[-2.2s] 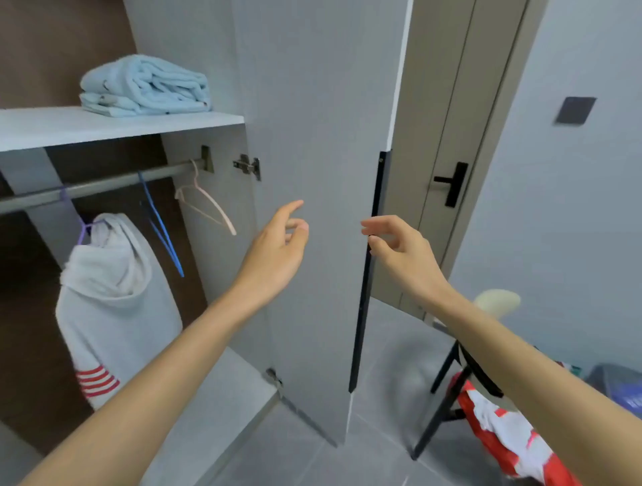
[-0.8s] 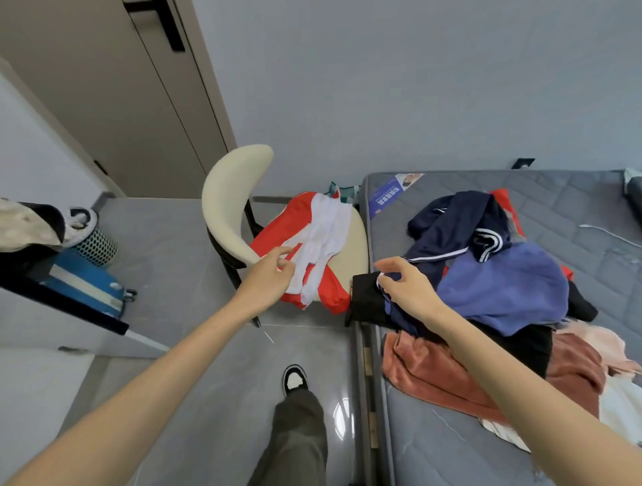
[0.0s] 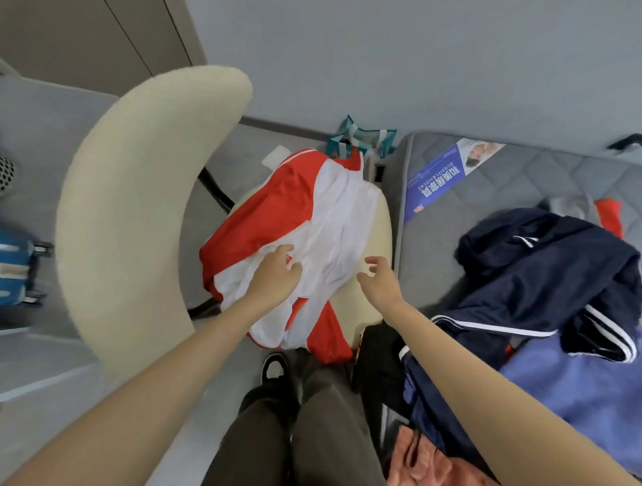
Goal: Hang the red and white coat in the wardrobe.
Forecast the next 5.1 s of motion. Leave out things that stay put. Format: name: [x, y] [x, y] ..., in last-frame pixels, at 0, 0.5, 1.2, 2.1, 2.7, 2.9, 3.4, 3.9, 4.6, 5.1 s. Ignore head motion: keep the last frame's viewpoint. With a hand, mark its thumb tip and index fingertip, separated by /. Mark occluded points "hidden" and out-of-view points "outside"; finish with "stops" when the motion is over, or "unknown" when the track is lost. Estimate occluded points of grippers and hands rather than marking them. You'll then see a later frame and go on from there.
red and white coat: [299, 240] [294, 248] [306, 276] [298, 295] [305, 291] [305, 312] [306, 393] outside outside outside
left hand: [296, 260]/[291, 243] [321, 260]/[314, 245] [280, 341]/[281, 333] [334, 240]/[336, 225] [280, 287]/[292, 289] [247, 324]/[258, 317] outside outside unknown
right hand: [361, 274]/[366, 259] [330, 249]/[334, 254] [382, 308]/[387, 307] [354, 249]/[356, 258] [391, 296]/[391, 281] [385, 350]/[392, 317] outside outside unknown

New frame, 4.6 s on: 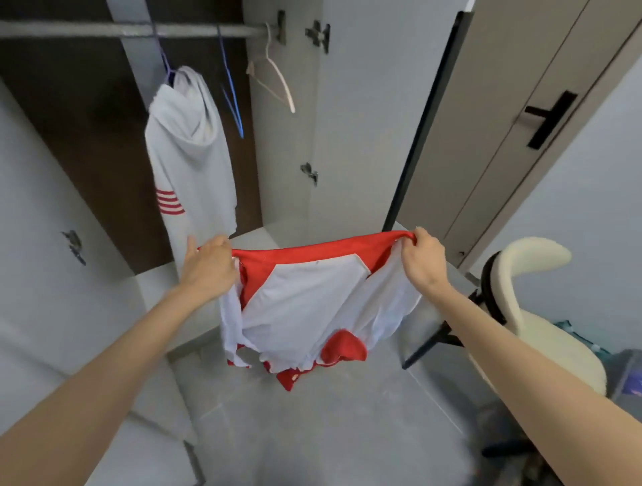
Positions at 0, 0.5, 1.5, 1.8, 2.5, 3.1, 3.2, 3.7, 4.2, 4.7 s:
red and white coat: [309, 299] [239, 238] [246, 148] [217, 153] [202, 155] [232, 182] [236, 189] [246, 231] [230, 217] [250, 195]
blue clothes hanger: [232, 90] [232, 90] [232, 90] [232, 90] [238, 79] [290, 121] [303, 136] [330, 190] [305, 195] [303, 185]
left hand: [228, 254]/[228, 247] [191, 163]/[182, 174] [235, 117]/[237, 126] [216, 119]/[212, 129] [210, 123]/[202, 126] [219, 127]/[218, 136] [224, 129]/[222, 140] [228, 152]/[227, 158] [232, 146]/[238, 148] [263, 117]/[272, 115]
right hand: [411, 238]/[408, 251] [311, 138]/[313, 138] [247, 106]/[245, 104] [222, 71]/[235, 61] [248, 50]/[240, 44] [281, 76]/[278, 77] [287, 88]/[290, 92] [312, 147]/[312, 158] [289, 148]/[297, 160] [301, 136]/[297, 150]

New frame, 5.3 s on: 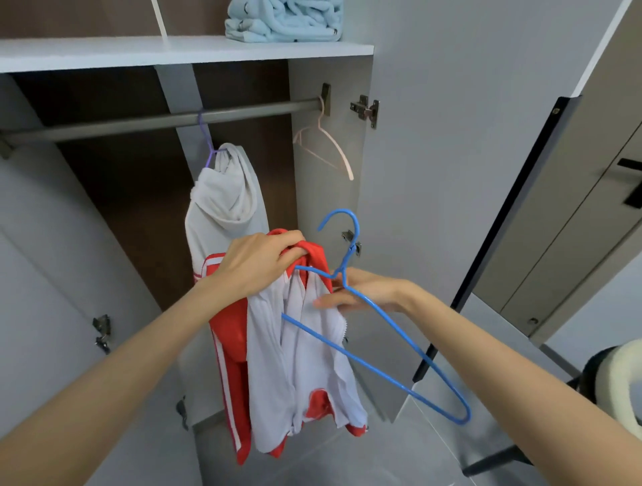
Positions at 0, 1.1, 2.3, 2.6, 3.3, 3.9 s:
red and white coat: [286, 346] [297, 326] outside outside outside outside
blue clothes hanger: [356, 316] [294, 275] [580, 481] outside outside outside
left hand: [303, 244]/[303, 247] [267, 259]/[261, 267] [593, 455]/[564, 451] outside outside outside
right hand: [316, 303]/[329, 302] [350, 250]/[357, 256] outside outside outside outside

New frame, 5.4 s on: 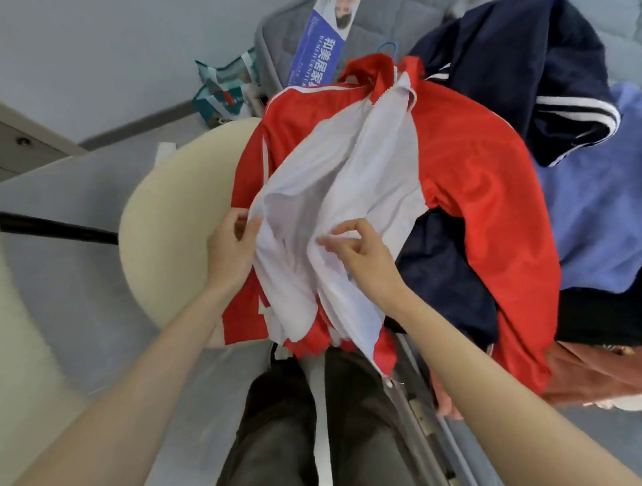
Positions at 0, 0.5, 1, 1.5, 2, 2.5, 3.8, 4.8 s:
red and white coat: [366, 195] [354, 217] [344, 226] [344, 215] [340, 215] [333, 235] [334, 235] [329, 237]
left hand: [257, 220]/[257, 221] [292, 316]/[274, 284] [209, 296]/[223, 276] [275, 311]/[283, 324] [285, 289]/[291, 294] [286, 318]/[289, 314] [295, 327]/[293, 326] [286, 326]/[282, 334]
right hand: [332, 240]/[334, 239] [323, 321]/[329, 310] [327, 261]/[329, 261] [313, 315]/[313, 330] [307, 315]/[304, 315] [302, 345]/[298, 339] [309, 346]/[305, 333] [309, 349]/[306, 334]

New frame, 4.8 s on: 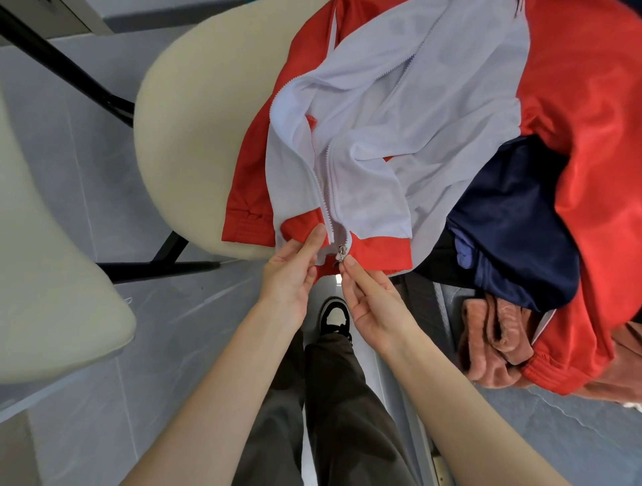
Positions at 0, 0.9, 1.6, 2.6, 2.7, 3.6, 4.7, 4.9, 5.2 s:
red and white coat: [411, 120] [412, 126] [413, 117] [388, 124] [386, 121] [401, 96] [430, 93] [428, 88] [425, 89]
left hand: [326, 229]/[323, 234] [346, 253]/[337, 272] [329, 264]/[330, 261] [306, 261]/[305, 272] [306, 264]/[303, 274] [299, 182]/[302, 181] [372, 101]/[359, 109] [407, 66]/[383, 65] [398, 67]/[385, 73]
right hand: [348, 262]/[342, 251] [345, 260]/[345, 260] [329, 271]/[335, 277] [309, 258]/[316, 263] [310, 252]/[317, 257] [343, 127]/[346, 136] [444, 9]/[438, 10] [414, 31]/[427, 24] [397, 59]/[410, 67]

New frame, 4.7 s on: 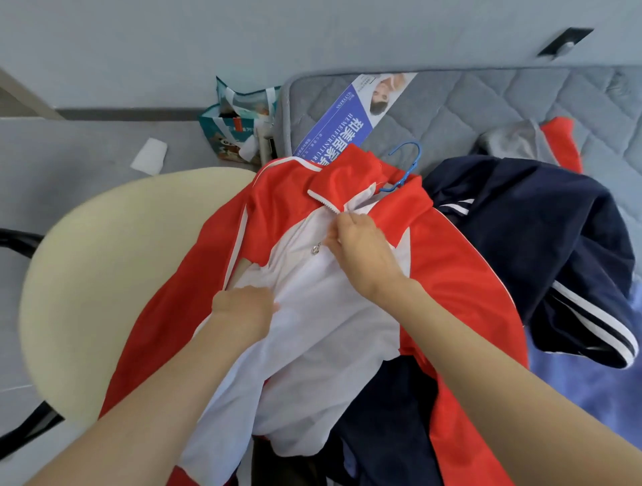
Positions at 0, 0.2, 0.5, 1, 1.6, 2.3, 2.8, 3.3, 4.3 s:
red and white coat: [326, 301] [321, 301] [316, 307] [304, 324] [306, 320] [318, 306] [315, 345] hidden hidden
blue clothes hanger: [398, 175] [398, 175] [398, 175] [398, 175] [398, 175] [380, 197] [349, 199] hidden hidden
left hand: [271, 298]/[264, 294] [305, 275]/[287, 262] [293, 282]/[276, 294] [286, 307]/[267, 327] [274, 314]/[257, 331] [302, 282]/[312, 273] [244, 210]/[274, 231] unknown
right hand: [339, 235]/[336, 230] [309, 254]/[323, 246] [293, 273]/[309, 275] [293, 288]/[300, 295] [361, 204]/[369, 225] [366, 212]/[382, 219] [346, 231]/[363, 256] unknown

